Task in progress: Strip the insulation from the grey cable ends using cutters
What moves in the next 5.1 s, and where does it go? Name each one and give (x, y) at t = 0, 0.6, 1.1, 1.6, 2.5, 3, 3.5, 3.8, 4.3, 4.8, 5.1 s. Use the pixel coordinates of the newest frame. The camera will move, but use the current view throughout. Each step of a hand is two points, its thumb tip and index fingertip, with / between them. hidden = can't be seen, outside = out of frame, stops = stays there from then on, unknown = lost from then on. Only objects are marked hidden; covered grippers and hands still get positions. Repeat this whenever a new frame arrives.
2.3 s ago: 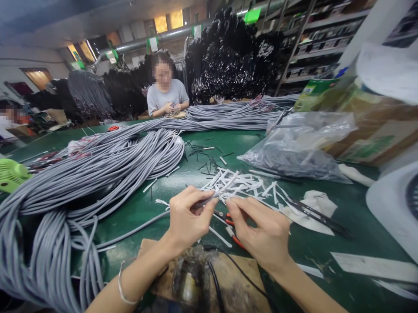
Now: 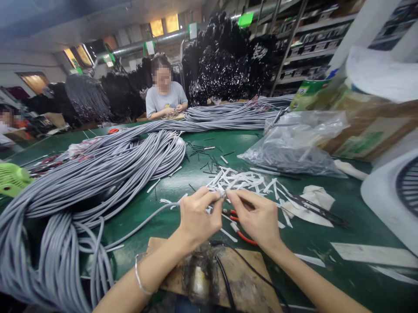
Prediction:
grey cable: (216, 198) (204, 192) (207, 191) (207, 195) (209, 189) (212, 192) (208, 195) stops
left hand: (219, 196)/(222, 200) (209, 191)/(210, 192) (214, 189)/(213, 191) (213, 191)/(215, 195) (211, 184)/(214, 188) (216, 190)/(219, 191) (213, 191)/(216, 195) stops
right hand: (230, 194)/(227, 201) (215, 200)/(214, 205) (223, 187)/(221, 192) (221, 191)/(219, 196) (228, 187)/(226, 192) (226, 186)/(225, 196) (223, 190)/(221, 197) (224, 192)/(224, 197) (227, 191)/(227, 195) stops

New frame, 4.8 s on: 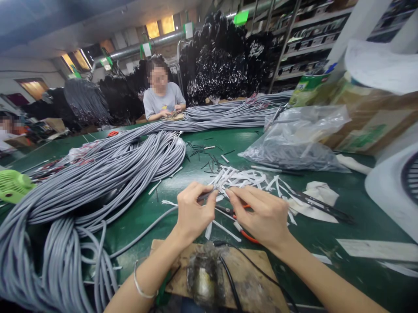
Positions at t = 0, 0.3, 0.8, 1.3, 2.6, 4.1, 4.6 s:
right hand: (229, 190)/(229, 196) (229, 191)/(230, 197) (226, 195)/(224, 201) (224, 191)/(223, 199) (229, 184)/(228, 193) (227, 208)/(224, 214) (226, 191)/(225, 199)

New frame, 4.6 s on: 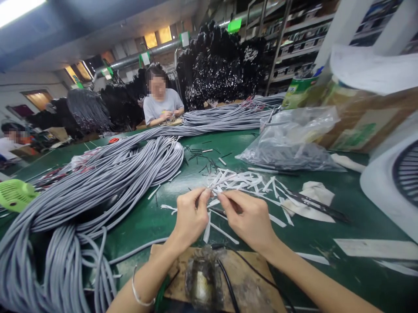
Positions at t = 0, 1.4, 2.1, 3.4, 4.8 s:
left hand: (207, 190)/(212, 201) (210, 197)/(216, 193) (203, 185)/(206, 198) (208, 188)/(208, 200) (221, 193)/(211, 205)
right hand: (220, 194)/(220, 202) (220, 199)/(218, 207) (223, 191)/(222, 197) (210, 202)/(217, 191) (218, 197)/(225, 200)

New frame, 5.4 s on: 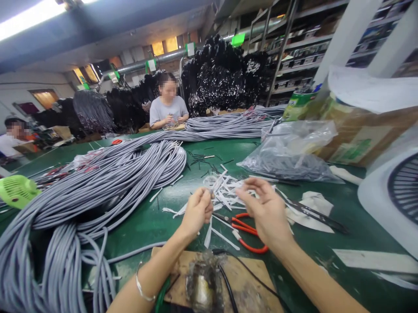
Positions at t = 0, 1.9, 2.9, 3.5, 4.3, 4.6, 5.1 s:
grey cable: (208, 196) (209, 202) (215, 201) (202, 198) (213, 205) stops
left hand: (214, 188)/(209, 197) (217, 199)/(207, 205) (222, 200)/(217, 204) (210, 196)/(209, 197) (215, 203)/(220, 205) stops
right hand: (235, 190)/(245, 184) (250, 188)/(249, 185) (229, 199)/(228, 206) (241, 192)/(249, 187) (236, 198)/(237, 202) stops

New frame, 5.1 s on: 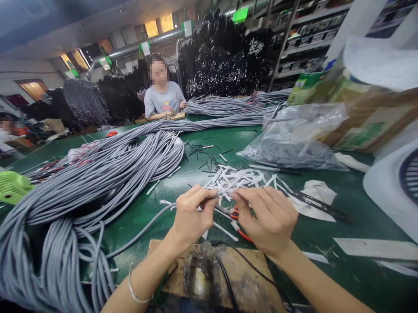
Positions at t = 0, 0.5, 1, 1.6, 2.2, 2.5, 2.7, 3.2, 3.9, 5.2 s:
grey cable: (212, 198) (215, 199) (220, 214) (216, 196) (209, 195) (200, 203) (201, 203) (212, 205) (211, 208) (216, 198)
left hand: (214, 196)/(218, 199) (218, 200)/(224, 196) (219, 208)/(223, 220) (227, 197)/(213, 194) (219, 189)/(220, 188) (199, 177)/(203, 187) (191, 175)/(195, 187) (202, 180)/(209, 190) (184, 177)/(187, 178) (219, 199)/(225, 192)
right hand: (233, 192)/(233, 197) (240, 181)/(241, 192) (281, 159)/(275, 171) (224, 191)/(230, 177) (235, 184)/(243, 172) (222, 191)/(230, 184) (225, 188)/(233, 183) (221, 195)/(220, 197) (224, 197)/(221, 205) (237, 190)/(238, 197)

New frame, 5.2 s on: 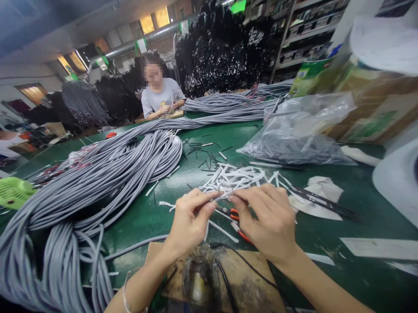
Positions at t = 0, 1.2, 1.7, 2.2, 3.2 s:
grey cable: (213, 201) (211, 203) (210, 202) (209, 205) (208, 210)
left hand: (215, 201)/(223, 194) (222, 202)/(222, 200) (215, 195)/(214, 201) unknown
right hand: (233, 192)/(235, 199) (231, 190)/(234, 207) (234, 193)/(238, 211) (250, 208)/(247, 213) (214, 197)/(216, 199)

